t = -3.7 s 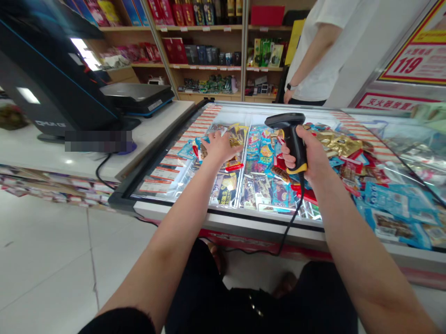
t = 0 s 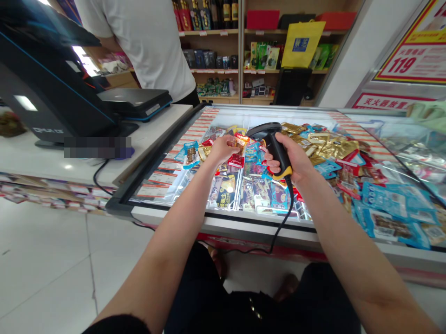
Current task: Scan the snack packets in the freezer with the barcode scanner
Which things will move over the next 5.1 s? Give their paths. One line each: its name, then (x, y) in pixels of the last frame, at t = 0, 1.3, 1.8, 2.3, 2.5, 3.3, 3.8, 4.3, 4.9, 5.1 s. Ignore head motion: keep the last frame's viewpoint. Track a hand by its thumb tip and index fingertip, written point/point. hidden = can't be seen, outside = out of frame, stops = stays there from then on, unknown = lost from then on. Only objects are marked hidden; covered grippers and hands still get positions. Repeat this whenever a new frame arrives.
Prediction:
black and yellow barcode scanner: (274, 144) (276, 143) (281, 142) (290, 141) (294, 139) (306, 133) (300, 134) (276, 145) (268, 152) (268, 152)
red snack packet: (239, 145) (239, 141) (230, 137) (201, 141) (201, 140) (196, 143) stops
gold foil snack packet: hidden hidden hidden (268, 136) (268, 136) (279, 135) (277, 140) (237, 137) (232, 141) (232, 142)
left hand: (239, 150)/(238, 143) (239, 146)/(239, 139) (230, 140)/(230, 131) (207, 147)/(200, 141) (212, 141)/(205, 135) (274, 141)/(270, 142) (269, 143)/(268, 132) (232, 138)/(230, 136) stops
right hand: (274, 132)/(268, 145) (277, 130)/(270, 145) (282, 129)/(275, 143) (291, 126)/(281, 137) (297, 123)/(285, 136) (313, 118)/(297, 131) (306, 120)/(290, 133) (276, 134)/(269, 146) (266, 141)/(262, 155) (266, 141)/(263, 156)

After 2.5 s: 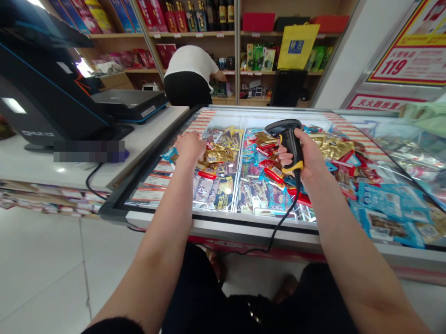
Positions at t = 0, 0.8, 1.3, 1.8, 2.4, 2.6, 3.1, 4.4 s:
black and yellow barcode scanner: (291, 141) (302, 135) (297, 136) (273, 147) (265, 154) (265, 154) (269, 150) (289, 139)
gold foil snack packet: (266, 137) (276, 137) (273, 141) (233, 140) (228, 143) (229, 144) (217, 140) (204, 146)
left hand: (209, 143)/(202, 137) (272, 143)/(267, 143) (266, 145)/(265, 133) (229, 140)/(227, 137) (228, 141)/(227, 139) (228, 141)/(227, 139) (215, 137)/(215, 130) (268, 147)/(255, 149)
right hand: (294, 125)/(282, 138) (309, 120)/(294, 133) (302, 122)/(287, 135) (273, 136)/(266, 148) (263, 143)/(259, 157) (263, 144)/(260, 158) (269, 139)/(264, 152) (294, 122)/(276, 137)

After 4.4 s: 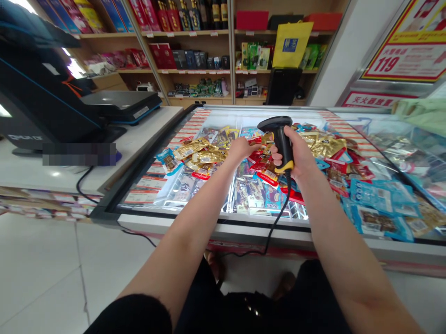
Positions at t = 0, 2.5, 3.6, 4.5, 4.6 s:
red snack packet: (256, 143) (215, 137) (211, 143) stops
left hand: (262, 146)/(249, 149) (210, 135)/(209, 127) (269, 147)/(260, 144) unknown
right hand: (285, 121)/(268, 136) (285, 125)/(274, 138) (291, 120)/(278, 134) (294, 118)/(280, 134) (294, 118)/(281, 135)

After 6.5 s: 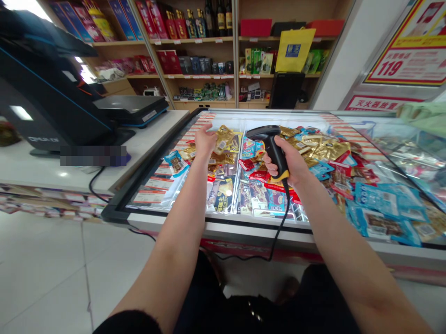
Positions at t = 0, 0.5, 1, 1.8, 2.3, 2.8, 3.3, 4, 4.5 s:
black and yellow barcode scanner: (273, 148) (295, 130) (286, 138) (284, 143) (292, 140) (304, 136) (299, 138) (276, 127) (275, 129)
gold foil snack packet: (224, 139) (210, 147) (210, 147) (210, 147) hidden hidden hidden hidden hidden
red snack packet: (247, 164) (250, 164) (250, 155) (251, 141) (240, 134) (216, 143) stops
gold foil snack packet: hidden hidden (271, 154) (271, 154) (271, 154) (271, 154) (273, 150) (248, 133) (243, 135)
left hand: (216, 139)/(213, 126) (255, 167)/(251, 161) unknown
right hand: (274, 137)/(267, 149) (299, 116)/(285, 130) (281, 129)/(280, 139) (284, 130)/(274, 140) (291, 126)/(280, 137) (304, 123)/(293, 132) (297, 126)/(290, 136) (269, 119)/(271, 126) (266, 127)/(271, 132)

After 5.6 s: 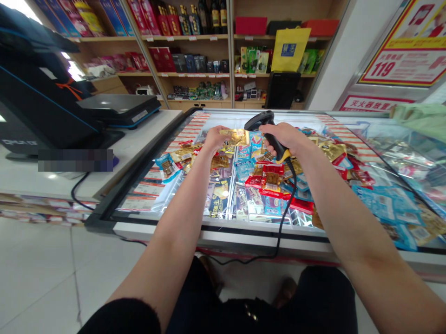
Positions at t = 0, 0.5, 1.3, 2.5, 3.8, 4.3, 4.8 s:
black and yellow barcode scanner: (268, 132) (280, 125) (284, 127) (258, 136) (271, 128) (294, 121) (296, 118)
gold foil snack packet: (236, 137) (189, 140) (184, 149) (184, 149) hidden hidden hidden
blue snack packet: (243, 154) (243, 154) (243, 156) (225, 133) (195, 138) (192, 145) (192, 145)
red snack packet: hidden hidden hidden hidden (266, 169) (266, 169) (262, 150)
left hand: (233, 137)/(231, 133) (209, 134)/(206, 121) (244, 161)/(242, 145) (223, 132)/(223, 126) (194, 132)/(187, 126) (257, 176)/(259, 155) (265, 163)/(261, 141)
right hand: (257, 129)/(264, 133) (269, 124)/(274, 128) (271, 126)/(278, 131) (251, 140)/(259, 144) (261, 132)/(270, 136) (283, 122)/(289, 125) (283, 118)/(290, 123)

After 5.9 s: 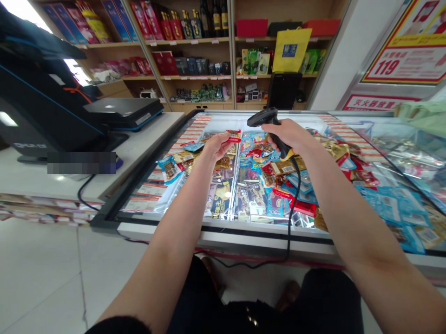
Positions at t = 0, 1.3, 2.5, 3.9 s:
black and yellow barcode scanner: (271, 126) (264, 130) (267, 130) (286, 124)
red snack packet: (231, 137) (227, 130) (205, 127) (198, 143)
red snack packet: (259, 151) (259, 151) (259, 151) (258, 142)
left hand: (229, 134)/(227, 133) (229, 133)/(227, 131) (205, 130)/(206, 128) (253, 153)/(249, 142)
right hand: (261, 129)/(267, 133) (253, 134)/(263, 138) (255, 135)/(265, 138) (276, 128)/(283, 131)

